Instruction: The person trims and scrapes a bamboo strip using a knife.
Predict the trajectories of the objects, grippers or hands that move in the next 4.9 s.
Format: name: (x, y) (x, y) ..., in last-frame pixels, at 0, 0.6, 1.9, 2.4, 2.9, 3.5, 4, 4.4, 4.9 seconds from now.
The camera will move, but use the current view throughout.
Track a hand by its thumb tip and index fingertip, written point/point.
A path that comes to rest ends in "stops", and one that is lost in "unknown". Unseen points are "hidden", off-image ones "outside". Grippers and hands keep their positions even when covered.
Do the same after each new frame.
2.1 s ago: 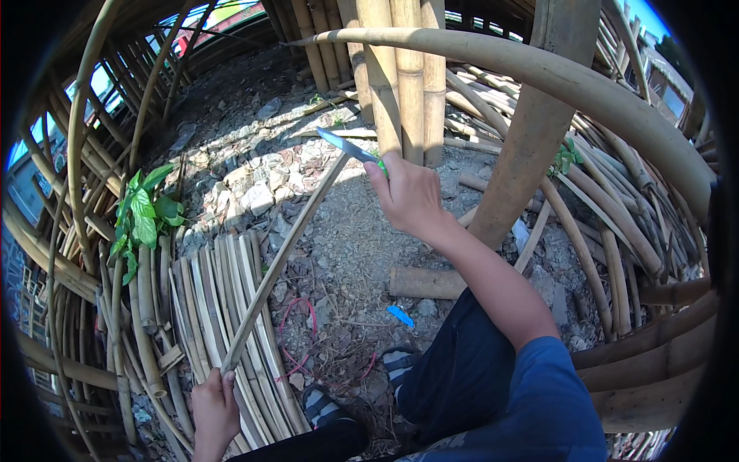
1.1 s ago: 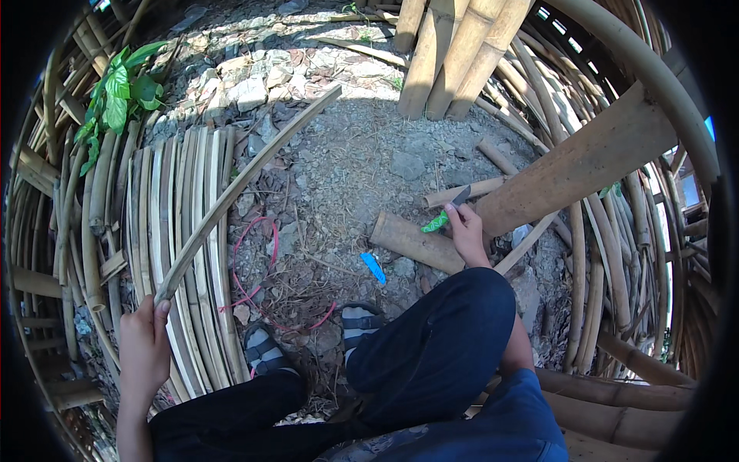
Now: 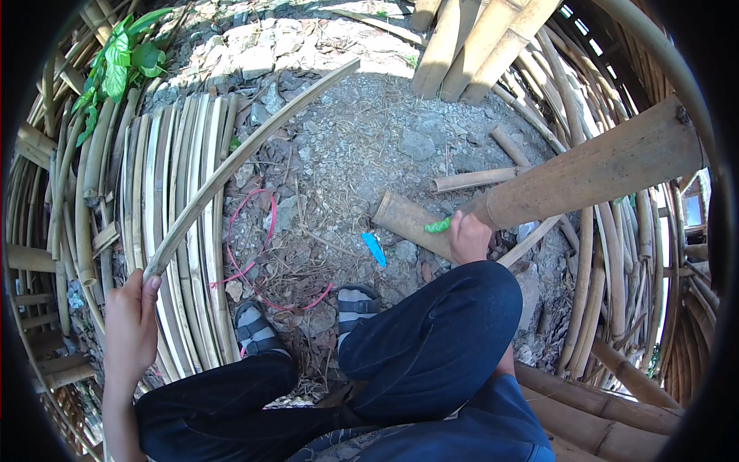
long flat bamboo strip: (224, 172) (229, 171) (227, 172) (233, 162) (248, 161) (285, 175) (295, 181) (295, 171) (289, 183)
green-handled knife: (448, 224) (462, 223) (495, 220) (557, 167) (326, 238) (305, 201) (254, 266) (259, 254) (249, 271)
left hand: (152, 277)/(144, 303) (153, 274)/(145, 300) (148, 277)/(140, 301) (156, 279)/(164, 310) (177, 270)/(188, 311) (209, 267)/(208, 298) (212, 284)/(208, 290) (209, 281)/(201, 296) (206, 288)/(196, 304)
right hand: (459, 214)/(460, 227) (478, 219)/(476, 221) (514, 210)/(503, 223) (612, 136)/(572, 86) (332, 205)/(313, 204) (305, 209)/(314, 233) (239, 277)/(271, 271) (242, 261)/(279, 255) (237, 279)/(274, 278)

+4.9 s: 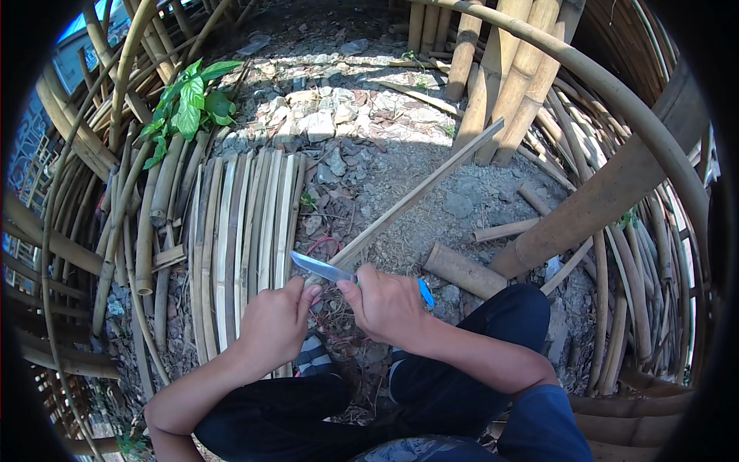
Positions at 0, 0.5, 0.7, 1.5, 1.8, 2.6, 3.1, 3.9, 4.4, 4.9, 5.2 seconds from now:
long flat bamboo strip: (385, 219) (371, 214) (368, 218) (366, 216) (362, 224) (371, 224) (365, 228) (364, 234) (362, 222) (351, 221) (365, 217)
green-handled knife: (350, 278) (385, 231) (373, 247) (390, 223) (441, 172) (431, 192) (473, 151) (412, 209) (420, 205) (415, 198) (366, 246)
left hand: (315, 288)/(298, 303) (305, 285)/(291, 302) (307, 285)/(291, 301) (301, 287)/(285, 306) (289, 297)/(275, 318) (284, 306)/(268, 329) (275, 311)/(260, 333) (280, 310)/(263, 326) (277, 304)/(263, 319) (275, 294)/(266, 300) (285, 291)/(276, 294)
right hand: (343, 282)/(366, 286) (376, 236)/(400, 242) (364, 251)/(385, 258) (380, 226)/(403, 234) (439, 181)/(451, 200) (425, 195)/(444, 209) (476, 153)/(483, 174) (418, 211)/(431, 229) (417, 208)/(431, 223) (406, 204)/(418, 221) (360, 251)/(380, 263)

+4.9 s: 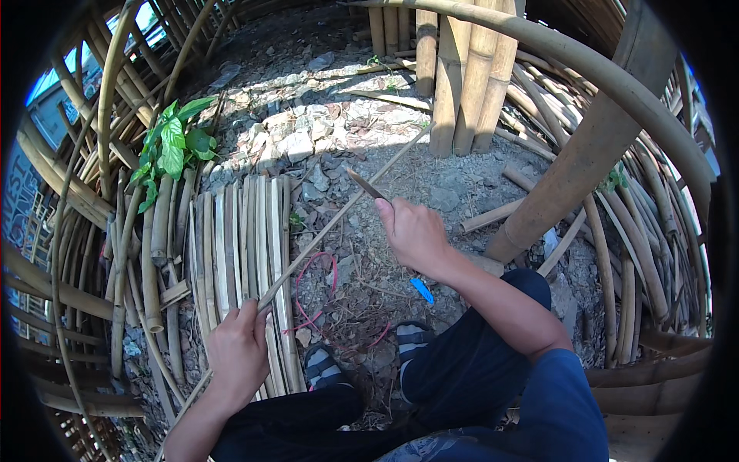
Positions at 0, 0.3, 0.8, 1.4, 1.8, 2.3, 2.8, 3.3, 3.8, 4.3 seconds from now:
long flat bamboo strip: (323, 233) (335, 228) (327, 228) (336, 232) (332, 231) (322, 232) (321, 236) (319, 224) (302, 194) (324, 208)
green-handled knife: (383, 201) (340, 254) (374, 198) (324, 279) (324, 276) (335, 258) (355, 234) (356, 222) (385, 186) (389, 198)
left hand: (263, 311)/(256, 318) (272, 307)/(264, 311) (261, 311)/(255, 312) (279, 301)/(270, 304) (282, 300)/(271, 308) (270, 301)/(262, 308) (267, 307)/(257, 317) (258, 306)/(252, 312) (230, 308)/(230, 312) (255, 308)/(254, 326)
right hand: (374, 208)/(391, 223) (334, 260)/(358, 269) (378, 202)/(393, 221) (317, 289)/(344, 291) (318, 283)/(344, 281) (326, 264)/(352, 272) (354, 233)/(376, 248) (350, 227)/(374, 236) (386, 190)/(403, 210) (383, 199)/(394, 214)

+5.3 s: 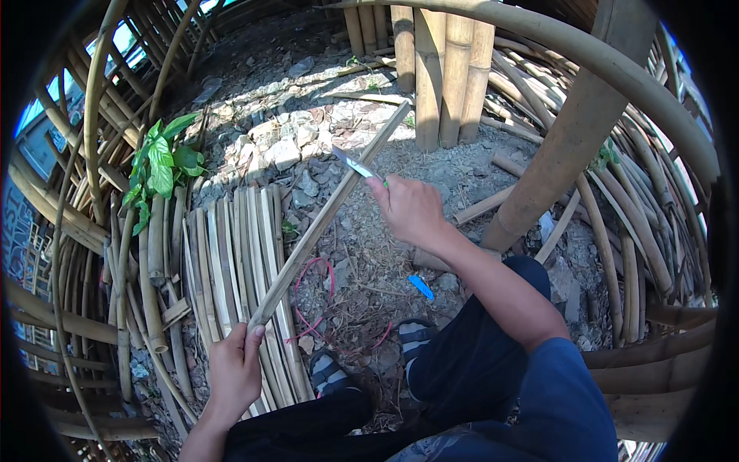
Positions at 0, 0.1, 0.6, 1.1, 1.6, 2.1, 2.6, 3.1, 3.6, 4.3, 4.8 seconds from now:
long flat bamboo strip: (321, 221) (322, 222) (319, 226) (322, 228) (325, 241) (318, 236) (313, 231) (313, 234) (310, 233) (304, 216) (316, 201)
green-handled knife: (373, 177) (384, 166) (394, 155) (396, 160) (410, 153) (412, 142) (377, 182) (378, 185) (390, 167) (421, 127) (362, 219)
left hand: (257, 326)/(252, 350) (258, 327)/(252, 352) (256, 327)/(249, 351) (261, 326)/(251, 350) (263, 330)/(252, 352) (257, 329)/(249, 351) (251, 329)/(246, 350) (252, 331)/(244, 353) (250, 331)/(241, 353) (243, 325)/(237, 347) (269, 300)/(278, 326)
right hand: (366, 184)/(389, 201) (380, 168)/(401, 188) (388, 156)/(412, 170) (394, 163)/(412, 175) (413, 148)/(428, 163) (398, 163)/(418, 174) (373, 188)/(397, 192) (383, 177)/(405, 188) (391, 163)/(411, 173) (433, 132)/(440, 158) (351, 229)/(374, 236)

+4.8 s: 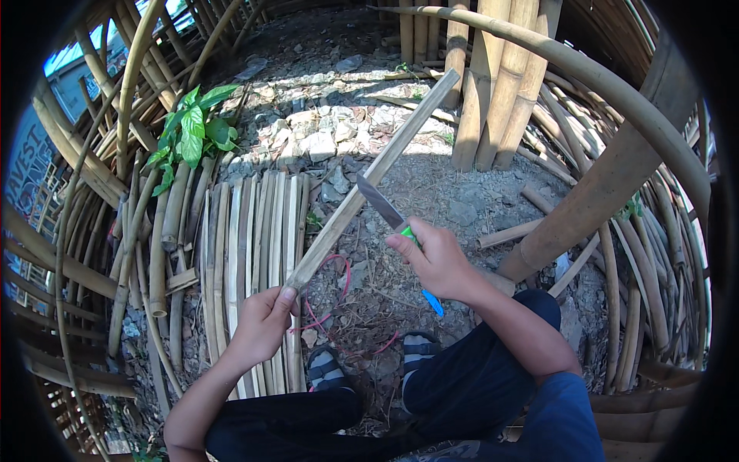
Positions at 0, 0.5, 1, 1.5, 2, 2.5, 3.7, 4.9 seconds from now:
long flat bamboo strip: (356, 200) (390, 217) (392, 224) (388, 235) (389, 233) (376, 233) (378, 231) (368, 234)
green-handled knife: (401, 226) (358, 289) (364, 294) (348, 310) (364, 300) (366, 290) (373, 291) (393, 278)
left hand: (289, 288)/(293, 315) (316, 296)/(314, 323) (321, 297)/(313, 327) (313, 304)/(306, 334) (310, 305)/(304, 337) (298, 310)/(294, 345) (286, 318)/(284, 351) (275, 321)/(275, 357)
right hand: (390, 234)/(407, 245) (347, 297)/(368, 308) (350, 298)/(373, 314) (347, 305)/(366, 323) (354, 299)/(377, 315) (358, 296)/(381, 312) (372, 285)/(393, 310) (391, 277)/(409, 302)

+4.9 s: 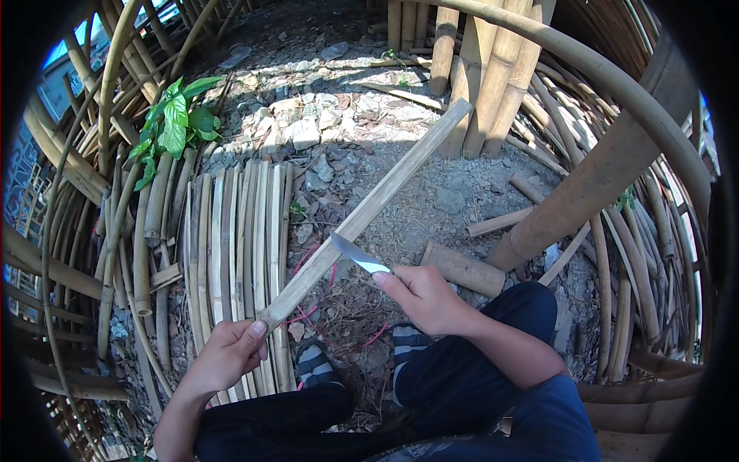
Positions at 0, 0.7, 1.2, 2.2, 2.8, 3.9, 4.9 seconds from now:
long flat bamboo strip: (356, 224) (369, 222) (374, 226) (359, 226) (355, 222) (353, 226) (348, 236)
green-handled knife: (383, 270) (363, 277) (348, 289) (391, 233) (398, 223) (424, 202) (466, 155)
left hand: (260, 319)/(262, 357) (273, 313)/(284, 342) (286, 311)/(289, 338) (277, 310)/(276, 336) (272, 311)/(272, 337) (268, 316)/(267, 342) (266, 319)/(264, 340)
right hand: (381, 269)/(400, 295) (355, 290)/(378, 288) (334, 299)/(362, 300) (375, 239)/(402, 256) (383, 229)/(407, 248) (411, 203)/(429, 228) (466, 152)/(475, 185)

